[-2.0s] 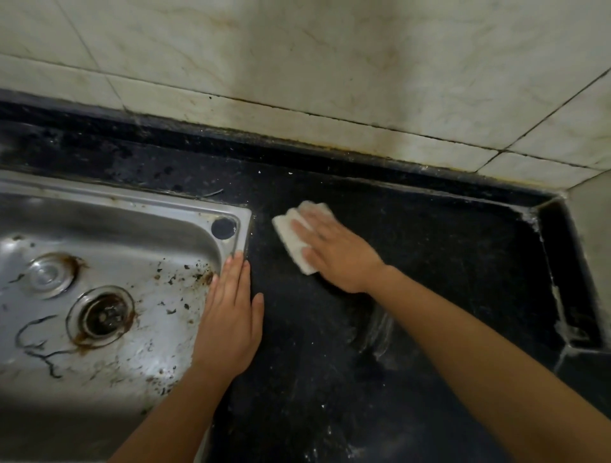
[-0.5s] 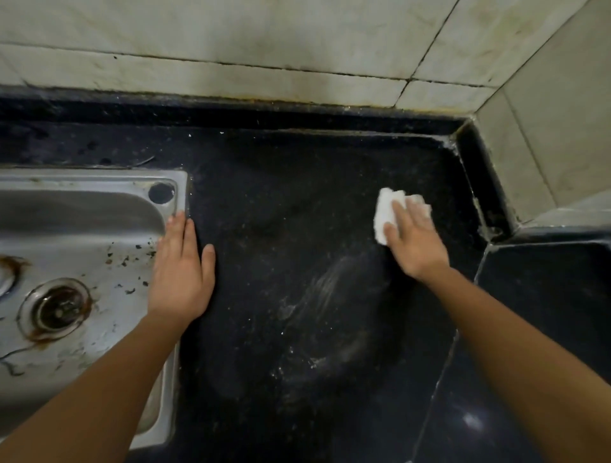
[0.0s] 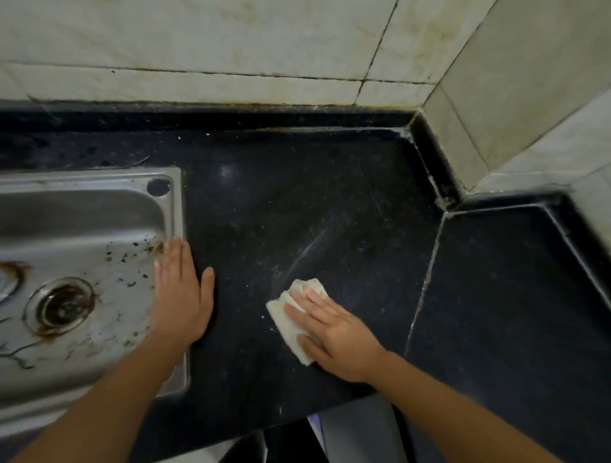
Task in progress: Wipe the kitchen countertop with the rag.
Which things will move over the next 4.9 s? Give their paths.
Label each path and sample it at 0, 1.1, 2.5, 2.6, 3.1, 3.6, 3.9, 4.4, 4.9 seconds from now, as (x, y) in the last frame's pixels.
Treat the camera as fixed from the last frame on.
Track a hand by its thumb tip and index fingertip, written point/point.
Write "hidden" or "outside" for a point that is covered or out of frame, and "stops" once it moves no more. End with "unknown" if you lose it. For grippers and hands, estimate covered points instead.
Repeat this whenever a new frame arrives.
white rag: (297, 318) (354, 225) (231, 176) (220, 174) (219, 293) (202, 246) (224, 306) (256, 308) (361, 253)
left hand: (209, 269)/(182, 241) (218, 320)/(180, 287) (189, 316)/(168, 286) (190, 317)/(170, 287) (189, 316)/(171, 289) (186, 318)/(168, 289) (183, 316)/(166, 289) (188, 316)/(167, 290) (196, 321)/(174, 293)
right hand: (301, 334)/(290, 303) (342, 233)/(354, 213) (222, 184)/(227, 163) (206, 183)/(214, 161) (230, 301)/(205, 285) (194, 261)/(189, 233) (235, 315)/(212, 293) (255, 326)/(251, 291) (351, 261)/(359, 244)

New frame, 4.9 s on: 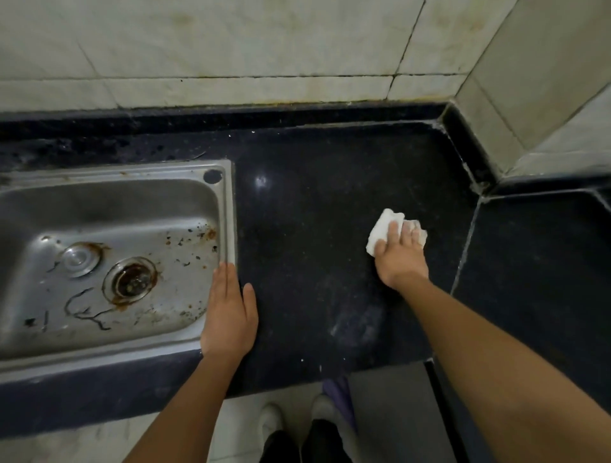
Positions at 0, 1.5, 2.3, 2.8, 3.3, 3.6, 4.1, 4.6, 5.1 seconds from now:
white rag: (394, 233) (343, 331) (388, 232) (441, 225) (326, 181) (291, 247) (429, 277) (295, 353) (306, 342)
left hand: (246, 283)/(227, 260) (253, 287)/(228, 261) (256, 286)/(230, 259) (257, 285)/(230, 258) (257, 281)/(231, 257) (260, 282)/(231, 257) (260, 286)/(228, 258) (176, 344)/(176, 306) (153, 357)/(155, 318)
right hand: (385, 239)/(393, 226) (328, 360)/(327, 332) (379, 234)/(388, 218) (426, 233)/(437, 216) (317, 184)/(317, 166) (292, 260)/(279, 241) (420, 287)/(425, 260) (272, 368)/(289, 331) (288, 353)/(312, 324)

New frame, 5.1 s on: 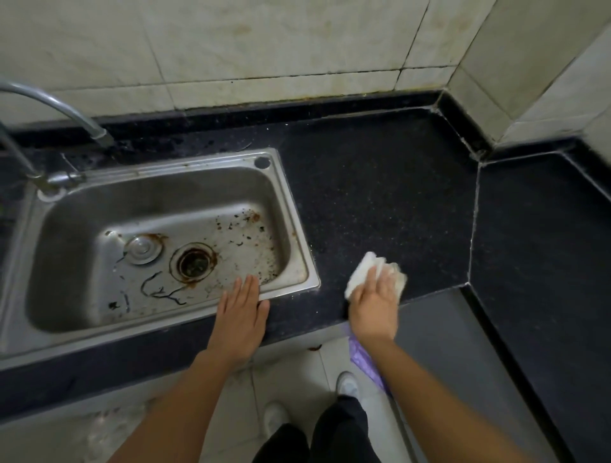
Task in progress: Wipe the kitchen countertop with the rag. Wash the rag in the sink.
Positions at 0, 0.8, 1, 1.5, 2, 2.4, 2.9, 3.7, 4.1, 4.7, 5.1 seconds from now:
white rag: (374, 278) (321, 221) (317, 234) (347, 320) (329, 242) (216, 223) (145, 209) (136, 187) (130, 184) (131, 182) (137, 181)
chrome faucet lever: (71, 167) (71, 167) (71, 167) (71, 167) (71, 167) (71, 167) (71, 167) (61, 153) (47, 153) (33, 147) (33, 147)
left hand: (264, 297)/(254, 271) (264, 296)/(251, 267) (269, 295)/(253, 267) (270, 295)/(254, 273) (267, 287)/(251, 275) (170, 253)/(189, 255) (68, 182)/(72, 187) (75, 160)/(67, 167) (74, 161)/(67, 169) (72, 162)/(104, 181) (114, 164)/(127, 175)
right hand: (364, 285)/(374, 266) (315, 231)/(312, 208) (324, 247)/(307, 218) (358, 325)/(339, 320) (333, 235)/(322, 226) (216, 218)/(213, 209) (144, 197)/(138, 195) (142, 178)/(124, 172) (136, 177)/(117, 168) (136, 163)/(120, 167) (137, 144)/(118, 168)

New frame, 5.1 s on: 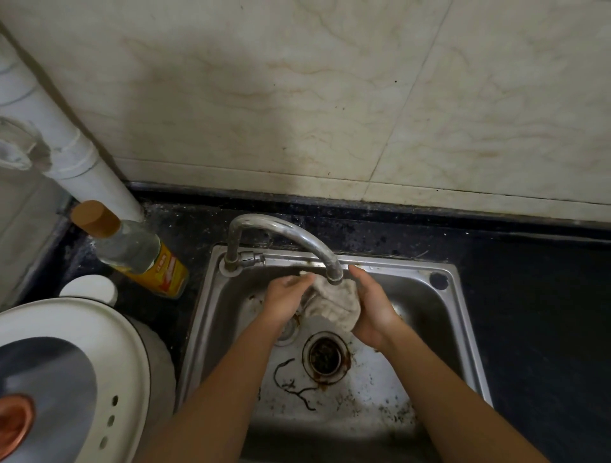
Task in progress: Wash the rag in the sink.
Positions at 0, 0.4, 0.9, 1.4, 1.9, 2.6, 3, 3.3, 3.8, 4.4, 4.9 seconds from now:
white rag: (333, 302) (323, 296) (321, 299) (323, 308) (322, 304) (322, 308) (320, 299) (317, 289) (322, 298) stops
left hand: (312, 272)/(316, 283) (303, 267)/(304, 277) (314, 268)/(328, 286) (320, 268)/(335, 295) (312, 276)/(318, 284) (317, 281)/(324, 291) (300, 259)/(312, 275) (300, 267)/(309, 272) (316, 263)/(329, 287) (316, 273)/(331, 290) (320, 270)/(332, 289)
right hand: (348, 266)/(317, 282) (336, 273)/(326, 278) (315, 280)/(319, 304) (338, 282)/(330, 297) (329, 283)/(330, 294) (329, 281)/(325, 294) (318, 319)/(318, 289) (323, 294)/(324, 290) (316, 275)/(321, 298) (326, 282)/(326, 297) (324, 277)/(325, 300)

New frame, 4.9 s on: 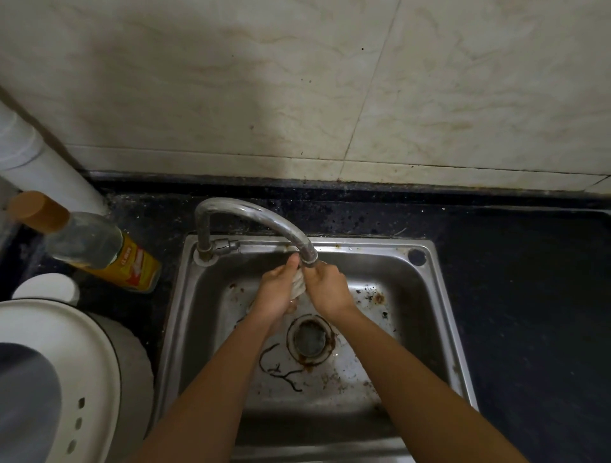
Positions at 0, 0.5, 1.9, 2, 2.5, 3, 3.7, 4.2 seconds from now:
left hand: (296, 253)/(310, 272) (291, 269)/(289, 260) (292, 256)/(297, 262) (289, 267)/(292, 258) (307, 259)/(307, 254) (292, 262)/(300, 264) (293, 257)/(309, 274) (300, 270)/(307, 265)
right hand: (302, 260)/(304, 283) (310, 266)/(310, 256) (319, 247)/(309, 262) (322, 254)/(314, 258) (311, 276)/(306, 269) (322, 259)/(307, 268) (306, 266)/(307, 292) (325, 269)/(314, 271)

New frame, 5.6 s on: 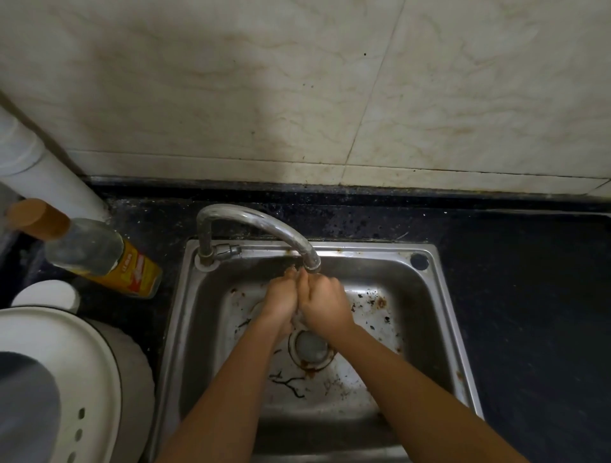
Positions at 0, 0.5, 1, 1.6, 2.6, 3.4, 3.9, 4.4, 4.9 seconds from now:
white rag: (298, 301) (296, 290) (308, 289) (305, 287) (298, 289) (312, 281) (313, 287) (321, 316) (328, 342)
chrome faucet lever: (233, 250) (233, 250) (233, 250) (233, 250) (233, 250) (233, 245) (234, 237) (238, 256) (238, 256)
left hand: (295, 268)/(312, 282) (267, 268)/(301, 285) (304, 259)/(315, 270) (285, 259)/(316, 284) (289, 246)/(301, 280) (238, 265)/(243, 242) (235, 248)/(236, 245) (288, 290)/(314, 318) (325, 320)/(355, 352)
right hand: (300, 272)/(300, 299) (306, 265)/(301, 269) (313, 259)/(318, 284) (313, 267)/(310, 266) (306, 281)/(314, 296) (308, 287)/(324, 296) (311, 295)/(323, 301) (328, 320)/(326, 318) (354, 328)/(344, 319)

